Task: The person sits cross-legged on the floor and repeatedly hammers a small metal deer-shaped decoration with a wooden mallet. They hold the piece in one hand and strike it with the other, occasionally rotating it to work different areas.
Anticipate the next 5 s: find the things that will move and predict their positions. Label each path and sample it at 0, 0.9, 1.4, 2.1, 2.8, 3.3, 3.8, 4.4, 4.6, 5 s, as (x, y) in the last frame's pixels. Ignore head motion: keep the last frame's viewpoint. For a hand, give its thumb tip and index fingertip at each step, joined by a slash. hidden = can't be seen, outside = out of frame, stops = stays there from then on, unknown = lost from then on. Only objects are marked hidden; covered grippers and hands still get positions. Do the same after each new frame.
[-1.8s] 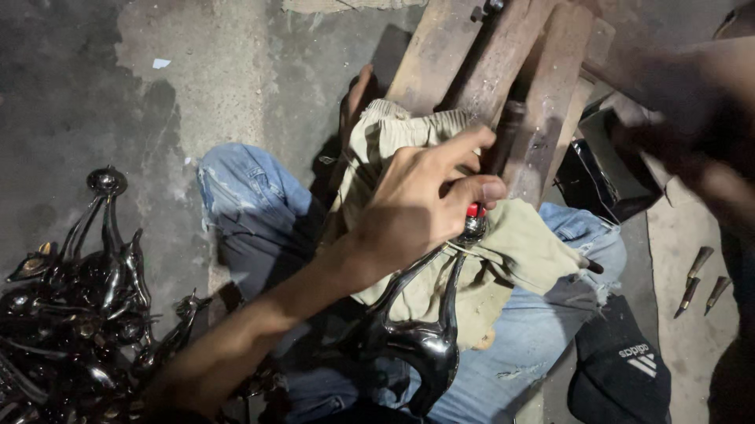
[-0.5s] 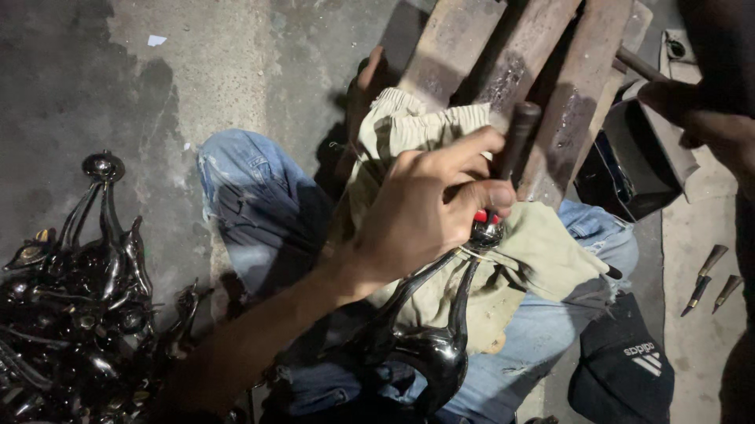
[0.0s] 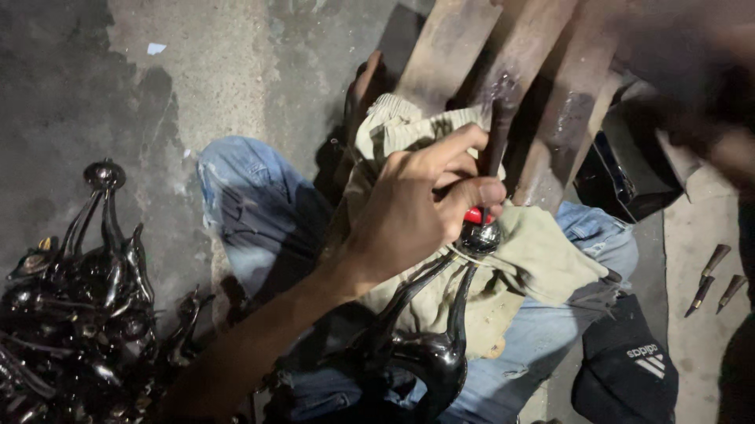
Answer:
shiny metal deer figurine: (419, 353) (419, 353) (419, 353) (419, 353) (419, 353) (387, 338) (426, 381) (540, 356) (556, 345) (550, 309)
wooden stick mallet: (684, 53) (730, 136) (614, 232) (555, 293) (543, 347) (568, 354) stops
metal chisel with red band: (492, 159) (308, 123) (236, 108) (232, 153) (225, 165) (177, 204) (214, 289) (392, 284) (429, 228) (533, 102)
pale beige cloth: (472, 261) (472, 261) (472, 261) (472, 261) (472, 261) (472, 261) (472, 261) (472, 261) (477, 289) (448, 272)
left hand: (498, 181)/(486, 137) (411, 134)/(422, 104) (260, 112)/(248, 105) (259, 138)/(235, 121) (250, 143)/(224, 128) (195, 165)/(184, 146) (238, 279)/(218, 284) (433, 297)/(430, 263) (472, 249)/(446, 212) (503, 150)/(521, 95)
right hand: (627, 122)/(610, 55) (667, 210)/(672, 205) (573, 260)/(625, 238) (525, 306)/(566, 282) (551, 379)/(582, 370) (394, 357)/(436, 331) (459, 393)/(481, 355) (610, 415)/(562, 341) (573, 416)/(559, 341) (562, 369)/(549, 337)

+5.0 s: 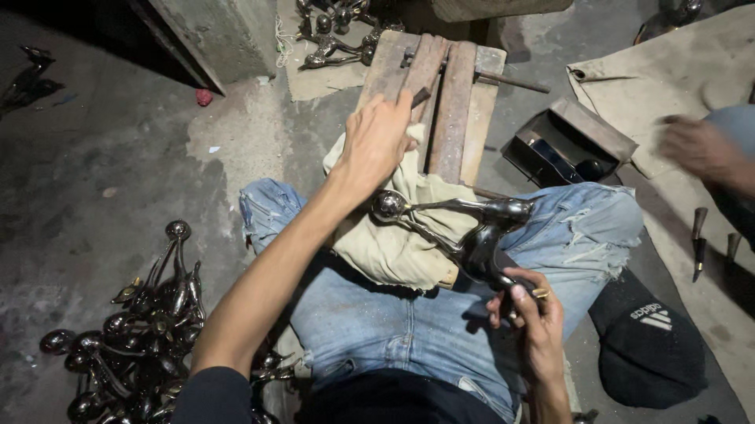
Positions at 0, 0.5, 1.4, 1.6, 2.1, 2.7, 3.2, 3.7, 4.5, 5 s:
shiny metal deer figurine: (486, 239) (490, 244) (531, 216) (526, 189) (498, 173) (390, 188) (370, 203) (372, 207) (385, 205) (400, 216)
metal chisel with red band: (415, 101) (427, 70) (375, 197) (362, 219) (346, 233) (348, 251) (343, 266) (339, 285) (330, 290) (322, 290)
pale beige cloth: (399, 218) (405, 196) (384, 193) stops
left hand: (413, 134)/(406, 98) (451, 94)/(433, 55) (371, 213)/(371, 200) (347, 238)/(360, 217) (348, 242)/(353, 225) (379, 275)/(357, 228) (390, 308)/(342, 237) (390, 322)/(347, 257) (375, 309)/(345, 282) (349, 312)/(336, 297)
right hand: (516, 290)/(506, 274) (502, 310)/(519, 284) (610, 261)/(624, 250) (601, 229)/(617, 216) (570, 201)/(584, 179) (448, 165)/(432, 127) (470, 198)/(473, 181) (471, 153)/(478, 132) (446, 163)/(437, 142) (442, 156)/(440, 147)

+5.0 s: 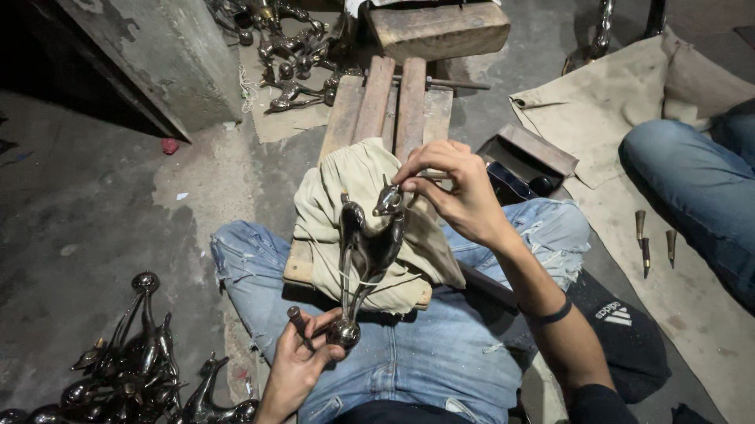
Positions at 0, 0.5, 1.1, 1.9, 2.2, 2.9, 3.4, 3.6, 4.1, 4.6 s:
shiny metal deer figurine: (372, 245) (372, 232) (363, 228) (357, 217) (357, 215) (358, 222) stops
wooden stick mallet: (486, 286) (486, 286) (486, 286) (486, 286) (486, 290) (484, 297) (477, 259) (484, 254) (421, 286) (436, 276)
metal chisel with red band: (302, 327) (324, 323) (341, 321) (336, 305) (335, 305) (298, 291) (347, 288) (357, 290) (364, 303) (371, 316)
left hand: (331, 346)/(317, 332) (372, 341)/(347, 309) (395, 334)/(355, 314) (386, 325)/(344, 294) (383, 321)/(342, 288) (308, 305)/(298, 280) (357, 302)/(362, 290) (364, 301)/(368, 289) (363, 309)/(379, 298) (357, 329)/(370, 302)
right hand: (403, 186)/(401, 178) (418, 165)/(416, 145) (401, 185)/(399, 173) (394, 286)/(389, 271) (430, 272)/(430, 260) (485, 266)/(487, 250) (519, 276)/(510, 261) (478, 304)/(480, 271) (475, 289)/(430, 262) (496, 293)/(464, 255)

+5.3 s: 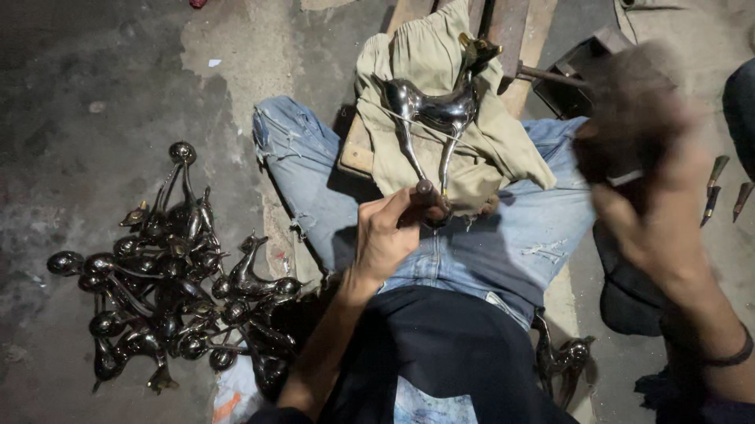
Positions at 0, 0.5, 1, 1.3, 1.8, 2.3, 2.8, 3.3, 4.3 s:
wooden stick mallet: (625, 112) (564, 114) (542, 140) (506, 166) (653, 126) (573, 156) (610, 179) (632, 183) (621, 193)
metal chisel with red band: (425, 197) (423, 195) (430, 196) (433, 201) (427, 201) (408, 207) (474, 201) (477, 202) (460, 216)
left hand: (426, 204)/(435, 195) (425, 203)/(430, 194) (426, 202)/(434, 190) (426, 203)/(437, 195) (422, 205)/(430, 193) (416, 213)/(422, 197) (450, 213)/(474, 191) (447, 215)/(476, 193) (427, 220)/(458, 201)
right hand: (585, 171)/(593, 99) (577, 155)/(536, 109) (609, 175)/(584, 98) (593, 165)/(536, 141) (610, 147)/(647, 70) (615, 196)/(606, 134) (558, 208)/(584, 178) (590, 192)/(609, 162) (604, 209)/(621, 174)

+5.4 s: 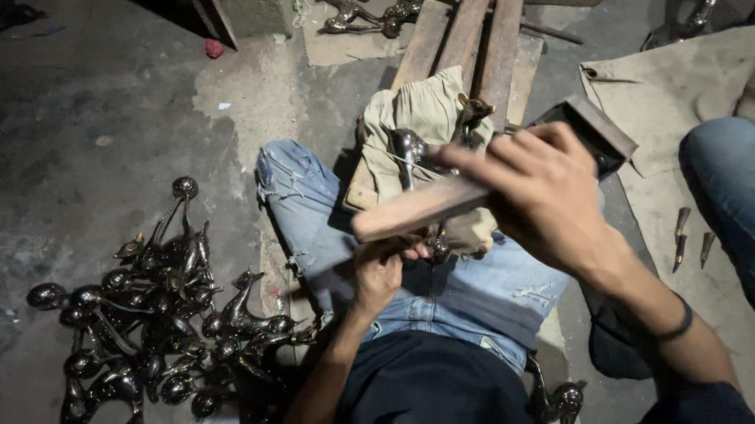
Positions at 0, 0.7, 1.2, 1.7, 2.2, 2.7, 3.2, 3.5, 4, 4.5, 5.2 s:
wooden stick mallet: (431, 205) (419, 200) (403, 204) (432, 161) (411, 221) (571, 217) (544, 237) (547, 267) (551, 272) (561, 283) (544, 265)
metal chisel with red band: (395, 245) (399, 236) (397, 237) (394, 236) (390, 251) (359, 228) (451, 235) (502, 253) (509, 256) (499, 264) (494, 249)
left hand: (402, 245)/(414, 245) (400, 242)/(405, 241) (404, 243)/(407, 247) (407, 242)/(408, 245) (407, 251)/(417, 255) (382, 233)/(376, 224) (454, 247)/(456, 236) (470, 261)/(504, 245) (473, 257)/(509, 251) (454, 263)/(496, 256) (456, 260)/(491, 247)
right hand: (477, 191)/(446, 147) (503, 176)/(417, 154) (482, 178)/(405, 161) (509, 144)/(444, 106) (521, 195)/(436, 178) (542, 239)/(557, 223) (523, 262)/(542, 254) (520, 286)/(532, 270) (549, 299)/(571, 258) (536, 303)/(561, 271) (546, 296)/(571, 253)

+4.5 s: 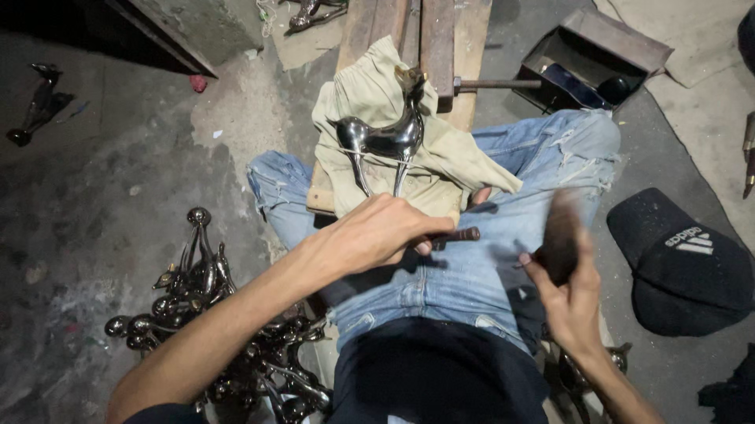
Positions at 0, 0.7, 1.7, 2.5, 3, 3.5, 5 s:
wooden stick mallet: (559, 238) (522, 224) (512, 231) (554, 206) (531, 224) (547, 225) (454, 63)
metal chisel with red band: (455, 236) (440, 222) (437, 238) (398, 212) (422, 219) (434, 228) (305, 216)
left hand: (407, 243)/(449, 228) (404, 241)/(432, 222) (402, 251)/(426, 234) (390, 227)/(398, 201) (394, 233)/(419, 221) (399, 240)/(426, 225) (317, 221)/(322, 212)
right hand: (531, 264)/(559, 223) (533, 258)/(547, 205) (542, 256)/(530, 214) (527, 239)/(549, 218) (507, 247)/(525, 230) (536, 243)/(537, 208) (454, 119)/(462, 65)

